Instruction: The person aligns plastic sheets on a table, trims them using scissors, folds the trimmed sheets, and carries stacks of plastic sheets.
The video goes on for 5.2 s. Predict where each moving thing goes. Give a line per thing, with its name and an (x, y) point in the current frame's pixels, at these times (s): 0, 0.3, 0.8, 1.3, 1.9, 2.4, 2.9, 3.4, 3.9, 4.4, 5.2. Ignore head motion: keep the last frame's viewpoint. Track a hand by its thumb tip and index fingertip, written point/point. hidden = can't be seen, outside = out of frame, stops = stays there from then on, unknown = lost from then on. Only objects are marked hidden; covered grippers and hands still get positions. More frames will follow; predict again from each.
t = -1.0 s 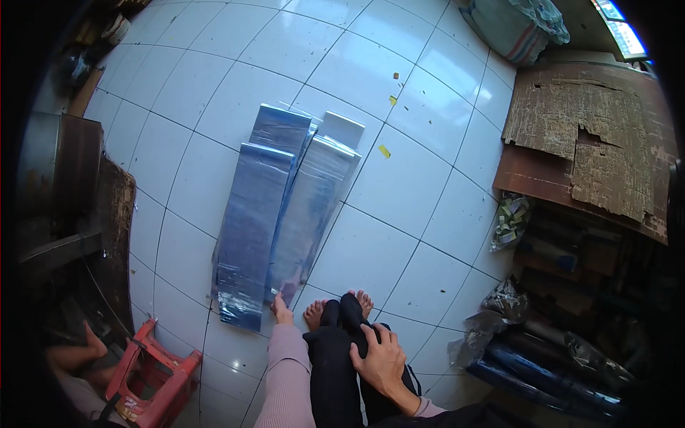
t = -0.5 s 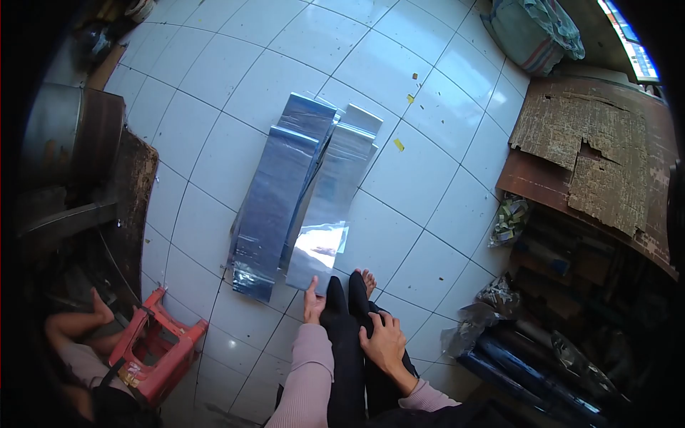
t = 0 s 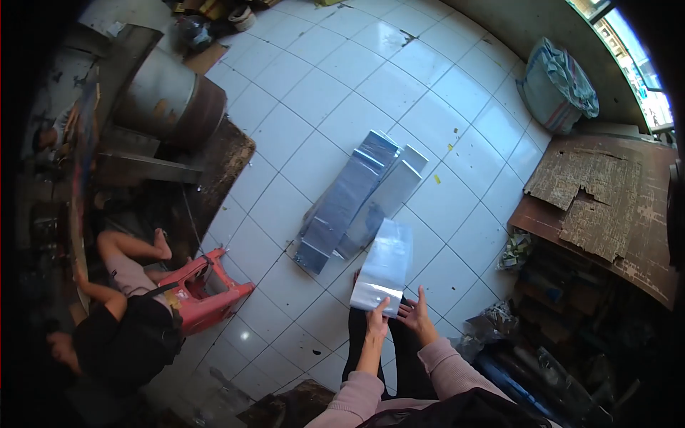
stack of long clear plastic sheets: (384, 266) (366, 367) outside outside outside (163, 426) (153, 420) (149, 425) outside (178, 427) (197, 412)
left hand: (387, 301)/(380, 294) (365, 413)/(357, 402) outside outside outside outside outside outside outside (178, 423)/(181, 423) (197, 406)/(199, 407)
right hand: (420, 287)/(407, 301) (378, 342)/(376, 346) (322, 397)/(328, 391) (255, 404)/(259, 393) (198, 404)/(204, 403) (154, 410)/(159, 409) (148, 409)/(152, 408) (145, 419)/(148, 417) outside/(156, 427) outside/(176, 427) (196, 414)/(196, 412)

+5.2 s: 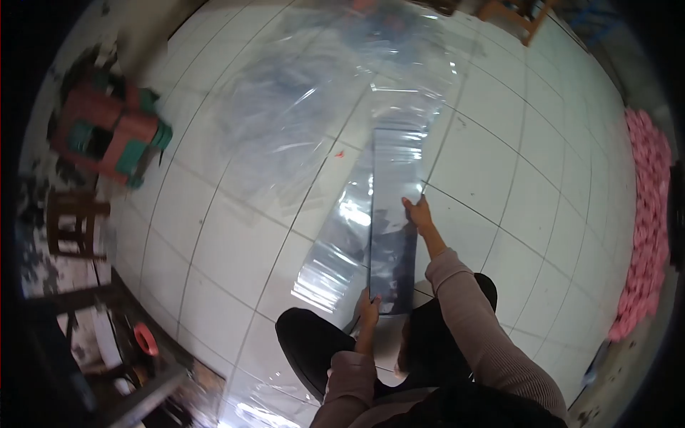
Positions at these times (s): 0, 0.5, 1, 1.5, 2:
stack of long clear plastic sheets: (395, 217) (391, 218) (448, 229) hidden hidden
left hand: (379, 295)/(372, 285) (384, 296)/(370, 288) (404, 352)/(382, 334) unknown
right hand: (402, 198)/(410, 192) (400, 199)/(411, 195) (487, 154)/(477, 148) unknown

